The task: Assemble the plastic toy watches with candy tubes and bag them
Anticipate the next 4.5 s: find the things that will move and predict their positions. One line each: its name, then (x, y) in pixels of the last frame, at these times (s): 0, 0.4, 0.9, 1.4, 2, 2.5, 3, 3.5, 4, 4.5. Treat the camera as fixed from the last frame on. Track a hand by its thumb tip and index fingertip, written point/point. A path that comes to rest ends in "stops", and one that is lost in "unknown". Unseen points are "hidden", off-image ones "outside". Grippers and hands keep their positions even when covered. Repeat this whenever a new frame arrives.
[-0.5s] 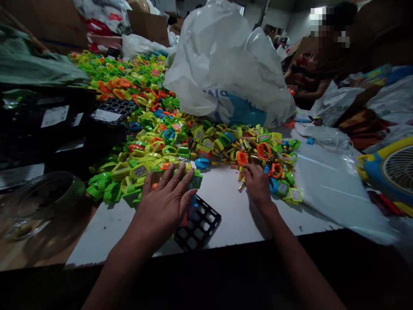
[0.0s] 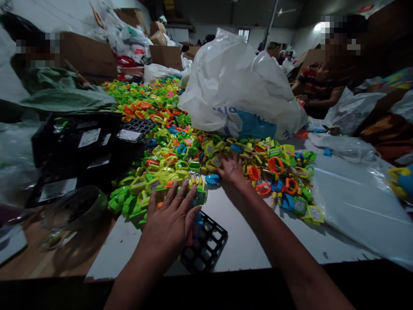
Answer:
yellow toy watch with candy tube: hidden (223, 177) (222, 202) (210, 209) (206, 218) hidden hidden hidden hidden hidden
blue toy watch with candy tube: (212, 179) (212, 179) (212, 179) (212, 179) (212, 179) (223, 194) (209, 203) (208, 211) (206, 210) (204, 199)
left hand: (198, 209)/(198, 187) (197, 211)/(195, 188) (201, 208)/(202, 187) (199, 210)/(201, 188) (208, 210)/(211, 193) (203, 208)/(207, 191) (203, 208)/(207, 186) (200, 211)/(210, 194) (201, 208)/(206, 194) (204, 202)/(204, 189)
right hand: (217, 170)/(218, 158) (229, 184)/(228, 185) (209, 221)/(208, 212) (206, 224)/(202, 220) (204, 224)/(199, 225) (216, 204)/(215, 204) (204, 212)/(201, 212) (203, 215)/(201, 214) (202, 217)/(200, 218) (230, 185)/(230, 185)

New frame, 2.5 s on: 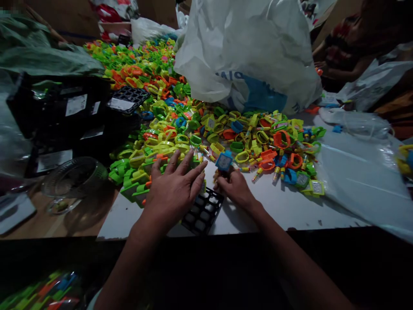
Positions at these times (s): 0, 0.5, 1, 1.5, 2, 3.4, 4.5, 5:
blue toy watch with candy tube: (225, 162) (209, 172) (208, 180) (206, 179) (202, 169) stops
yellow toy watch with candy tube: (217, 149) (217, 149) (217, 149) (217, 149) (219, 149) (189, 212) (189, 212) hidden
orange toy watch with candy tube: hidden hidden hidden hidden (217, 159) (215, 156) (197, 204) (195, 204)
right hand: (216, 176)/(215, 176) (204, 184)/(201, 183) (203, 187)/(200, 186) (201, 188)/(200, 189) (230, 159)/(230, 159) (225, 165)/(222, 163) (196, 212)/(190, 209) unknown

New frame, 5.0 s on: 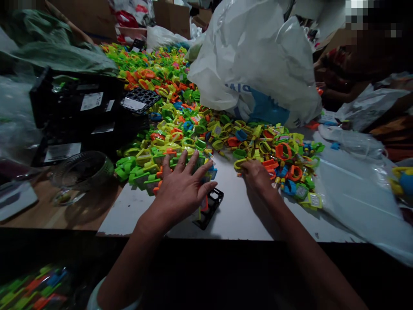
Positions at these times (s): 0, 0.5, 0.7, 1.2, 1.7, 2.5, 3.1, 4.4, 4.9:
yellow toy watch with candy tube: (243, 168) (239, 171) (238, 172) (223, 185) (217, 194) (207, 197) hidden hidden hidden
green toy watch with candy tube: (239, 154) (239, 154) (239, 154) (239, 154) (239, 154) (239, 154) (238, 155) (219, 188) hidden
left hand: (216, 183)/(213, 162) (217, 183)/(213, 163) (217, 184)/(214, 163) (215, 182)/(213, 161) (215, 180)/(212, 162) (214, 185)/(211, 159) (217, 186)/(219, 168) (217, 183)/(220, 163) (217, 182)/(222, 168)

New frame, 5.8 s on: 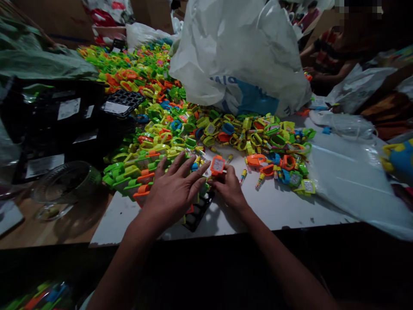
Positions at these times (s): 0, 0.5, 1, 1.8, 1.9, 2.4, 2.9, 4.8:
orange toy watch with candy tube: (218, 165) (212, 172) (215, 173) (209, 171) (210, 171) (201, 170) stops
blue toy watch with candy tube: (228, 128) (228, 128) (228, 128) (228, 128) (228, 128) (228, 128) (228, 174) hidden
left hand: (205, 181)/(210, 163) (205, 181)/(209, 161) (203, 184)/(213, 167) (209, 184)/(219, 171) (210, 183)/(219, 172) (209, 180)/(213, 174) (208, 186)/(213, 169) unknown
right hand: (211, 181)/(217, 168) (209, 185)/(204, 179) (210, 187)/(206, 182) (205, 184)/(200, 184) (203, 184)/(198, 181) (235, 138)/(232, 139) (218, 186)/(223, 181) (229, 163)/(225, 154)

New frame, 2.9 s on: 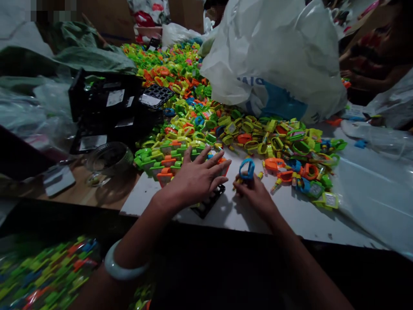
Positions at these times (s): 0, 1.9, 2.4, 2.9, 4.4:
blue toy watch with candy tube: (247, 170) hidden (203, 207) stops
right hand: (234, 180)/(238, 177) (245, 161)/(243, 152) (251, 171)/(248, 161) unknown

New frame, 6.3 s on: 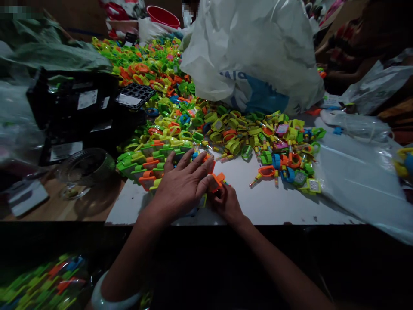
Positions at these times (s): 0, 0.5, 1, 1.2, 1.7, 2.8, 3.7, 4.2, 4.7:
orange toy watch with candy tube: (216, 183) (212, 187) (211, 191) (206, 189) (206, 189) hidden hidden hidden hidden
green toy watch with candy tube: (247, 152) (247, 152) (247, 152) (247, 152) (236, 150) hidden hidden hidden hidden
yellow toy watch with candy tube: hidden hidden hidden hidden hidden (231, 145) (231, 145) (235, 155) hidden
left hand: (211, 179)/(214, 162) (212, 179)/(213, 162) (212, 182)/(216, 177) (209, 180)/(212, 177) (206, 180)/(211, 180) (214, 183)/(219, 174) (211, 181)/(211, 178) (210, 180)/(211, 175) (211, 180)/(212, 174)
right hand: (208, 193)/(209, 194) (207, 196)/(203, 192) (218, 188)/(210, 183) (252, 161)/(241, 149) (240, 164)/(238, 164) unknown

